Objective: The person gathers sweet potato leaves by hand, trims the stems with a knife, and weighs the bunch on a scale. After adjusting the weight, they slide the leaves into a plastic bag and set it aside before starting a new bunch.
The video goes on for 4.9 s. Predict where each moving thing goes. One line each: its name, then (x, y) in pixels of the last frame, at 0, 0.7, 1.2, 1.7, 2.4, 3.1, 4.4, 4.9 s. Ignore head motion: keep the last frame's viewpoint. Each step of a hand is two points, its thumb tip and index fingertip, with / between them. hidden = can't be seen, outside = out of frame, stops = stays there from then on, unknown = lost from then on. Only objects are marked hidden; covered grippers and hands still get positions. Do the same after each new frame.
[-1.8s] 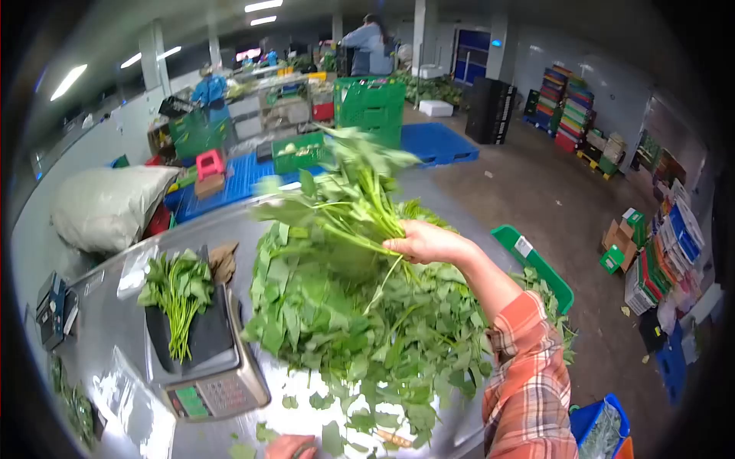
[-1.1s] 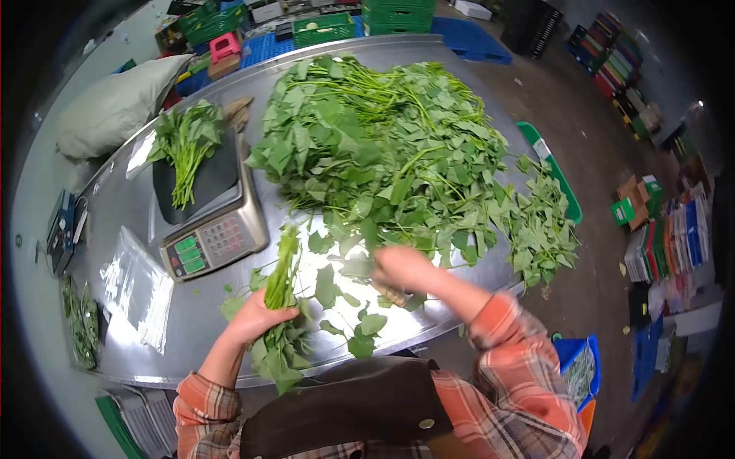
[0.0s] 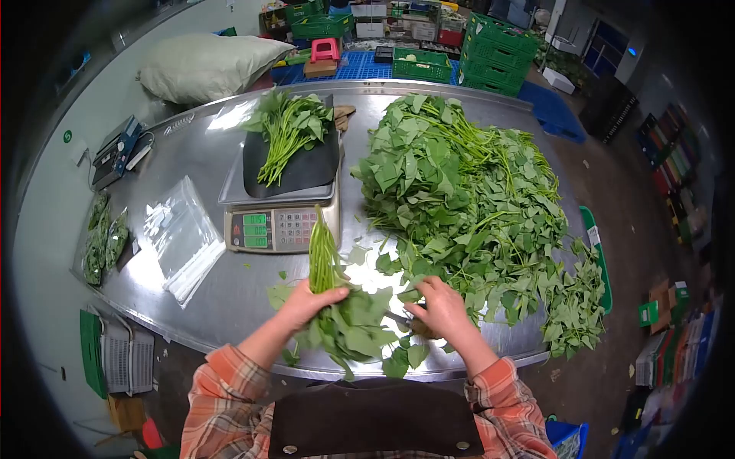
bunch of sweet potato leaves: (333, 301) (346, 310) (344, 303) (398, 302) (336, 304) (325, 311) (322, 304) (327, 315)
left hand: (344, 290)/(344, 281) (343, 332)/(347, 314) (347, 327)/(349, 299) (398, 335)/(400, 313) (335, 326)/(350, 314) (334, 329)/(340, 308) (305, 318)/(317, 295) (293, 330)/(317, 315)
right hand: (409, 306)/(418, 282) (396, 279)/(396, 286) (432, 266)/(424, 279) (447, 213)/(438, 227) (368, 277)/(370, 273) (412, 274)/(413, 266) (379, 288)/(376, 283) (385, 294)/(386, 258)

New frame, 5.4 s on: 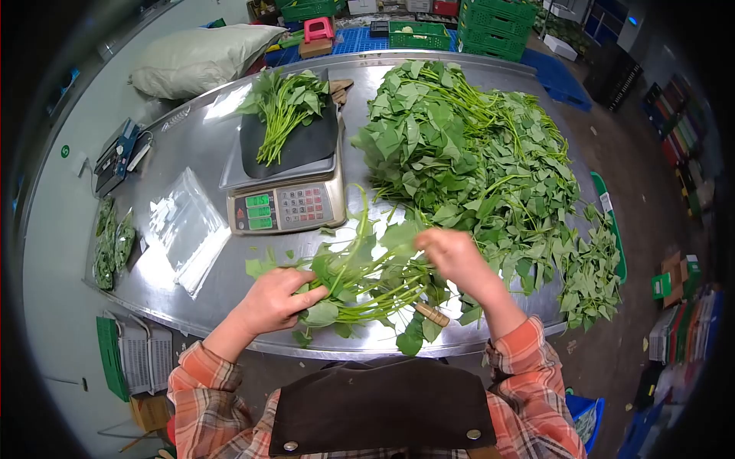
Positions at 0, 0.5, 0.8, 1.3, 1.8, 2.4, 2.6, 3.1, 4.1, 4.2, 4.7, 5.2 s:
bunch of sweet potato leaves: (333, 289) (337, 288) (331, 288) (336, 296) (327, 288) (325, 278) (326, 282) (315, 279) (295, 288) (299, 288) (306, 290) (297, 292)
left hand: (300, 302)/(326, 289) (313, 304)/(335, 292) (299, 304)/(319, 289) (305, 307)/(329, 293) (299, 303)/(317, 282) (310, 292)/(322, 258) (307, 296)/(317, 259) (293, 296)/(314, 276) (285, 296)/(295, 293) (289, 297)/(299, 293) (302, 296)/(313, 297) (293, 302)/(312, 298)
right hand: (422, 240)/(420, 242) (358, 291)/(365, 284) (429, 225)/(419, 230) (405, 237)/(402, 232) (398, 273)/(402, 261) (356, 303)/(357, 278) (398, 257)/(397, 249) (441, 223)/(437, 221) (417, 216)/(417, 200) (394, 237)/(395, 228) (372, 267)/(371, 253) (474, 205)/(468, 206)

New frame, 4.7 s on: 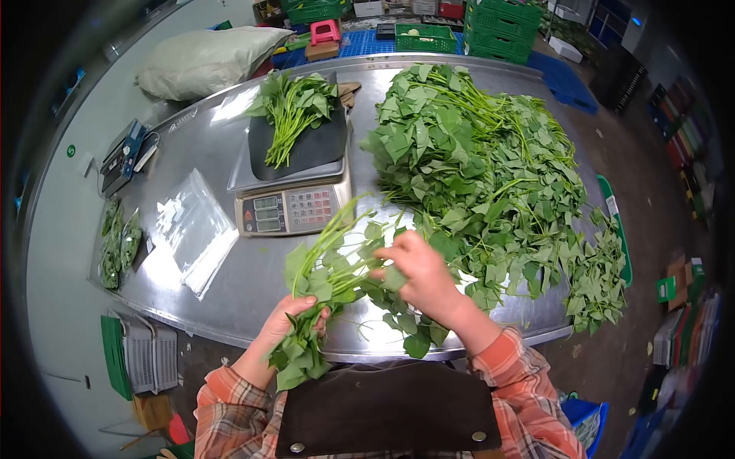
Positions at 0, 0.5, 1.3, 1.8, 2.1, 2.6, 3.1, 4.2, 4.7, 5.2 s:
bunch of sweet potato leaves: (316, 293) (307, 295) (346, 300) (339, 311) (338, 309) (330, 307) (331, 307) (320, 304) (325, 304) (318, 318)
left hand: (312, 299)/(323, 300) (303, 304)/(321, 301) (348, 327)/(359, 302) (338, 331)/(351, 309) (335, 332)/(351, 311) (322, 326)/(341, 309) (318, 334)/(342, 315) (300, 332)/(325, 308) (310, 337)/(335, 311) (297, 341)/(327, 315)
right hand: (383, 271)/(382, 257) (483, 209)/(477, 210) (391, 266)/(389, 272) (392, 274)/(394, 262) (394, 240)/(394, 225) (410, 257)/(409, 247) (426, 259)/(404, 240) (417, 249)/(413, 230) (395, 260)/(382, 250) (466, 232)/(459, 221)

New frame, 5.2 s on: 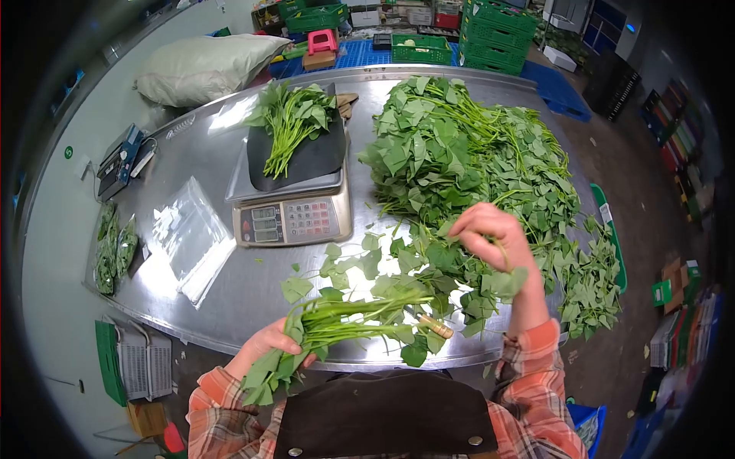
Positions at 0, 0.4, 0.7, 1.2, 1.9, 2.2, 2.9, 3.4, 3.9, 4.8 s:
bunch of sweet potato leaves: (319, 328) (327, 324) (313, 307) (302, 304) (290, 299) (310, 298) (294, 314) (340, 356) (334, 319) (332, 293)
left hand: (299, 350)/(328, 325) (310, 346)/(336, 320) (294, 329)/(326, 312) (283, 320)/(315, 309) (272, 317)/(302, 302) (291, 312)/(324, 303) (278, 335)/(307, 315) (324, 370)/(343, 351) (315, 316)/(345, 294) (337, 326)/(350, 323)
right hand: (463, 244)/(456, 233) (395, 276)/(388, 261) (478, 206)/(461, 207) (439, 235)/(426, 237) (451, 247)/(447, 250) (359, 316)/(343, 312) (395, 313)/(386, 320) (406, 289)/(390, 274) (380, 363)/(377, 341) (353, 333)/(354, 333)

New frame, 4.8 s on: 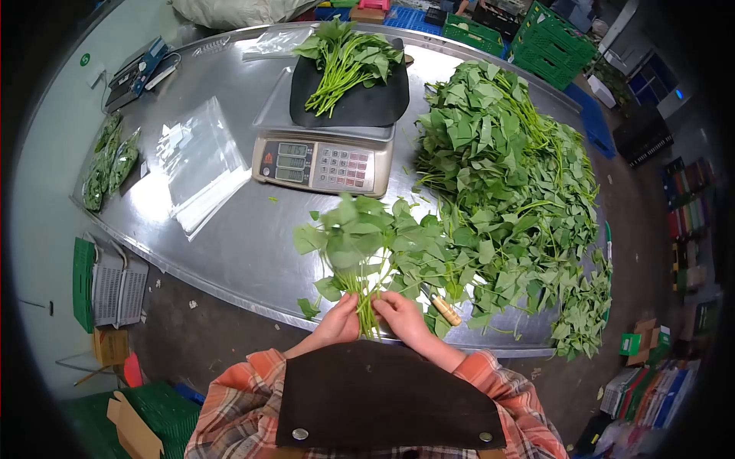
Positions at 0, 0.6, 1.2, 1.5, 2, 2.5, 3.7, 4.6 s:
bunch of sweet potato leaves: (358, 255) (344, 247) (386, 240) (381, 240) (369, 258) (375, 236) (391, 250) (353, 60)
left hand: (356, 291)/(369, 290) (362, 298)/(369, 282) (364, 296)/(357, 279) (385, 314)/(388, 310) (372, 314)/(383, 310) (377, 302)/(363, 289) (371, 307)/(370, 304) (357, 96)/(329, 73)
right hand: (374, 302)/(372, 302) (377, 280)/(372, 282) (353, 289)/(357, 279) (369, 296)/(357, 292) (373, 289)/(373, 295) (367, 279)/(379, 280) (357, 336)/(357, 334) (492, 216)/(490, 209)

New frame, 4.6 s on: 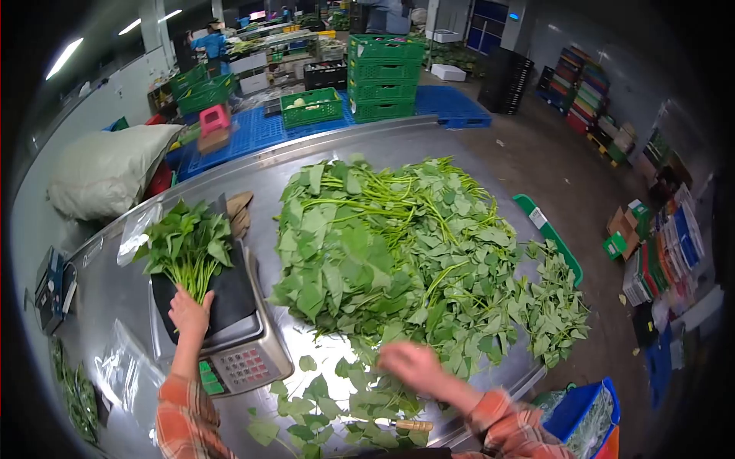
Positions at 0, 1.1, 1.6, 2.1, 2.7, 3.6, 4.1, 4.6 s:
bunch of sweet potato leaves: hidden (362, 175) (447, 187) (416, 204) (539, 123) (400, 207) (529, 134) (418, 313)
left hand: (211, 297)/(177, 286) (326, 416)/(325, 410) (336, 410)/(339, 406) (334, 420)/(337, 414) (356, 449)/(358, 443) (366, 438)/(364, 432) (368, 447)/(368, 440) outside/(383, 445)
right hand: (388, 359)/(383, 349) (419, 193)/(418, 185) (429, 228)/(444, 214) (438, 235)/(440, 226) (478, 192)/(477, 176) (431, 249)/(423, 237) (500, 197)/(488, 196) (438, 365)/(425, 367)

